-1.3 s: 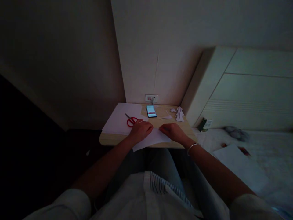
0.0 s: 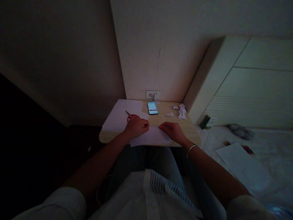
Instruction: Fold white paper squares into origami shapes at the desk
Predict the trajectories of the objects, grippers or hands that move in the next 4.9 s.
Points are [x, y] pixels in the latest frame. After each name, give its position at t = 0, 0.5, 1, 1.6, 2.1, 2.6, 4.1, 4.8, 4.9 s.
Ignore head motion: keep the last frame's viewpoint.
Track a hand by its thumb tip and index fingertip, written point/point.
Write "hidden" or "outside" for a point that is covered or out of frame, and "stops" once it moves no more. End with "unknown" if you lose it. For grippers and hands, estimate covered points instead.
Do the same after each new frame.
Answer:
white paper sheet: [152, 136] [158, 125] [153, 126] [155, 124] [157, 133] [157, 136] stops
left hand: [147, 126]/[148, 127] [136, 121]/[137, 120] [144, 116]/[139, 110] [155, 120]/[149, 109] [142, 118]/[143, 110] [153, 125]/[156, 120] stops
right hand: [160, 127]/[159, 128] [172, 122]/[171, 124] [162, 127]/[160, 130] [151, 116]/[152, 117] [170, 118]/[172, 123] [169, 116]/[170, 122] [168, 118]/[170, 123] stops

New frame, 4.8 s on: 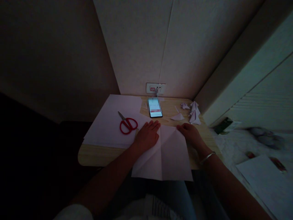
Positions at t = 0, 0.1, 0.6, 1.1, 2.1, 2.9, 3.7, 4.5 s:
white paper sheet: [162, 152] [162, 151] [161, 150] [154, 155] [170, 158] [170, 157] [169, 148] [168, 141]
left hand: [156, 133]/[161, 125] [156, 134]/[160, 125] [154, 130]/[156, 119] unknown
right hand: [177, 126]/[180, 132] [177, 125]/[180, 132] [170, 130]/[162, 130] [158, 130]/[162, 124] [161, 128]/[160, 130] [161, 129]/[163, 131] [187, 145]/[192, 148] [181, 134]/[180, 136]

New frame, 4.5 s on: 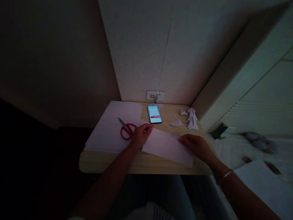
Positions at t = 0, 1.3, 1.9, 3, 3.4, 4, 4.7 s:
white paper sheet: [168, 147] [171, 142] [168, 141] [165, 156] [154, 159] [156, 156] [160, 157]
right hand: [180, 140]/[179, 142] [185, 139]/[181, 139] [163, 149]/[156, 138] [182, 136]/[182, 138] [172, 132]/[170, 125] [159, 128]/[158, 129] [159, 128]/[160, 129]

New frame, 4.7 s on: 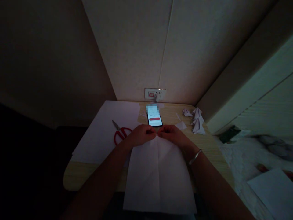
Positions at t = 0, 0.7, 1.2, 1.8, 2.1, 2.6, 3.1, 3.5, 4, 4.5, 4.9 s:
white paper sheet: [159, 171] [160, 172] [160, 172] [155, 163] [155, 164] [155, 164] [155, 163] [155, 164] [155, 164] [157, 159] [158, 159]
left hand: [155, 135]/[154, 137] [155, 135]/[155, 136] [154, 133]/[153, 135] [149, 140]/[153, 131] [150, 143]/[154, 131] stops
right hand: [158, 134]/[160, 135] [158, 134]/[159, 136] [159, 133]/[161, 135] [167, 131]/[168, 134] [168, 132]/[169, 134] [169, 133]/[169, 135] [174, 136]/[175, 129] [176, 142]/[178, 130] [180, 145]/[184, 133] [181, 152]/[186, 138] [182, 154]/[187, 140]

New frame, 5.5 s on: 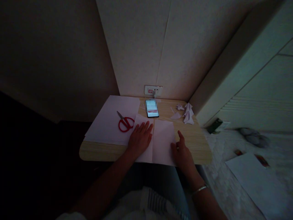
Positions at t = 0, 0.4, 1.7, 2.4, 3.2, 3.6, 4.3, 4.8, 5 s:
white paper sheet: [154, 141] [154, 140] [177, 144] [173, 162] [152, 166] [152, 149] [145, 130] [151, 128] [154, 129]
white paper half-sheet: hidden hidden [142, 139] [124, 105] [135, 123] stops
left hand: [151, 134]/[153, 125] [150, 142]/[150, 131] [147, 170]/[149, 148] [119, 129]/[123, 116] [151, 146]/[152, 137] [153, 138]/[156, 131] [149, 116]/[146, 116] [151, 117]/[151, 114] [152, 117]/[152, 117]
right hand: [174, 143]/[179, 132] [174, 142]/[178, 132] [188, 146]/[194, 137] [183, 165]/[181, 162] [165, 161]/[163, 158] [165, 124]/[165, 124] [163, 114]/[165, 117] [161, 111]/[162, 106] [161, 112]/[162, 106]

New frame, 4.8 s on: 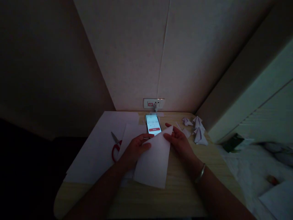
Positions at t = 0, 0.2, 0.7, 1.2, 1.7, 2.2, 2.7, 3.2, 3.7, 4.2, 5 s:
white paper sheet: [154, 159] [159, 160] [160, 159] [162, 167] [162, 169] [147, 141] [149, 130] [152, 134] [154, 134] [155, 133] [163, 134]
left hand: [153, 143]/[153, 137] [154, 144]/[154, 142] [153, 144]/[153, 141] [157, 153]/[156, 152] [157, 154]/[154, 156] [138, 133]/[137, 134] [146, 138]/[146, 129] [152, 144]/[152, 139] [152, 144]/[151, 131] [149, 140]/[149, 132] [148, 138]/[146, 135]
right hand: [166, 134]/[166, 124] [165, 135]/[166, 124] [160, 140]/[158, 140] [164, 137]/[165, 137] [170, 131]/[169, 134] [160, 152]/[152, 144] [164, 139]/[163, 142] [165, 136]/[166, 142] [164, 136]/[167, 140] [163, 137]/[165, 132] [167, 134]/[170, 137]

